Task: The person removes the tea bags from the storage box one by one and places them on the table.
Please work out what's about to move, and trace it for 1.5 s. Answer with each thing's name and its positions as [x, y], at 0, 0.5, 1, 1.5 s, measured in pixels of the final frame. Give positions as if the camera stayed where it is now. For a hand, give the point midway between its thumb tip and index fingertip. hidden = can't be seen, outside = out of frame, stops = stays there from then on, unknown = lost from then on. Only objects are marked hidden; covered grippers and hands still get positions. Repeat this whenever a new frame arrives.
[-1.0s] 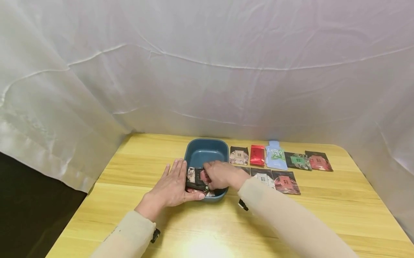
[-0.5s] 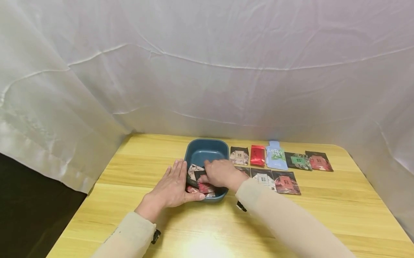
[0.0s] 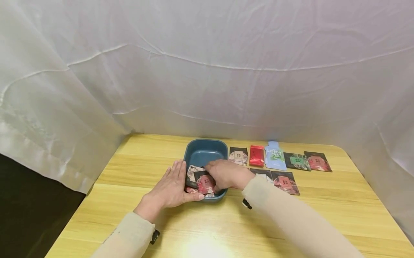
black and red tea bag: [205, 183] [204, 183] [202, 176] [214, 167]
right hand: [211, 179] [209, 182] [208, 178] [220, 167]

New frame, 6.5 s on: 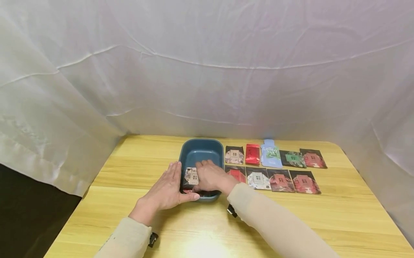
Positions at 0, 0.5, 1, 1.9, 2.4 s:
black and beige tea bag: [192, 177] [194, 176] [200, 166] [221, 165] [241, 167]
right hand: [196, 178] [199, 179] [205, 169] [224, 168] [244, 170]

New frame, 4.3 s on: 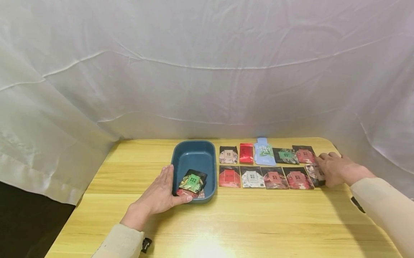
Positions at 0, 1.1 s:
right hand: [324, 170] [229, 159]

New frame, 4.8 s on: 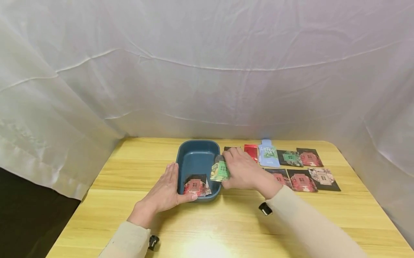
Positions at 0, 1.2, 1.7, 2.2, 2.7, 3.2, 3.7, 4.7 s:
black and green tea bag: [220, 169] [235, 203] stops
right hand: [225, 169] [236, 203] [236, 202] [236, 200] [216, 177] [197, 184] [196, 184] [200, 177]

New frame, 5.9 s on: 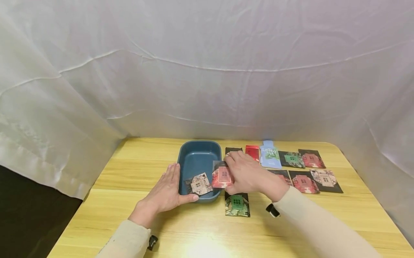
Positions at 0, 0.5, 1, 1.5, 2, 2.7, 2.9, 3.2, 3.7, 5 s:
black and red tea bag: [223, 175] [245, 184] [265, 200] [263, 205] [262, 205] [262, 208] stops
right hand: [226, 174] [249, 183] [268, 198] [266, 204] [264, 203] [225, 175] [212, 174] [203, 181] [202, 184] [199, 184]

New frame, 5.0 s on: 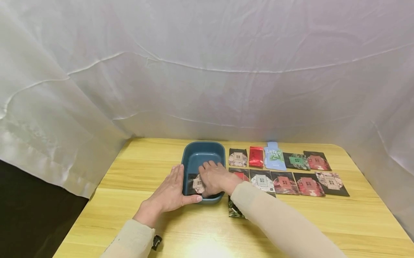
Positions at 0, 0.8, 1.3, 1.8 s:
black and beige tea bag: [197, 184] [212, 172] [256, 184] [296, 203]
right hand: [202, 184] [220, 174] [265, 189] [302, 205]

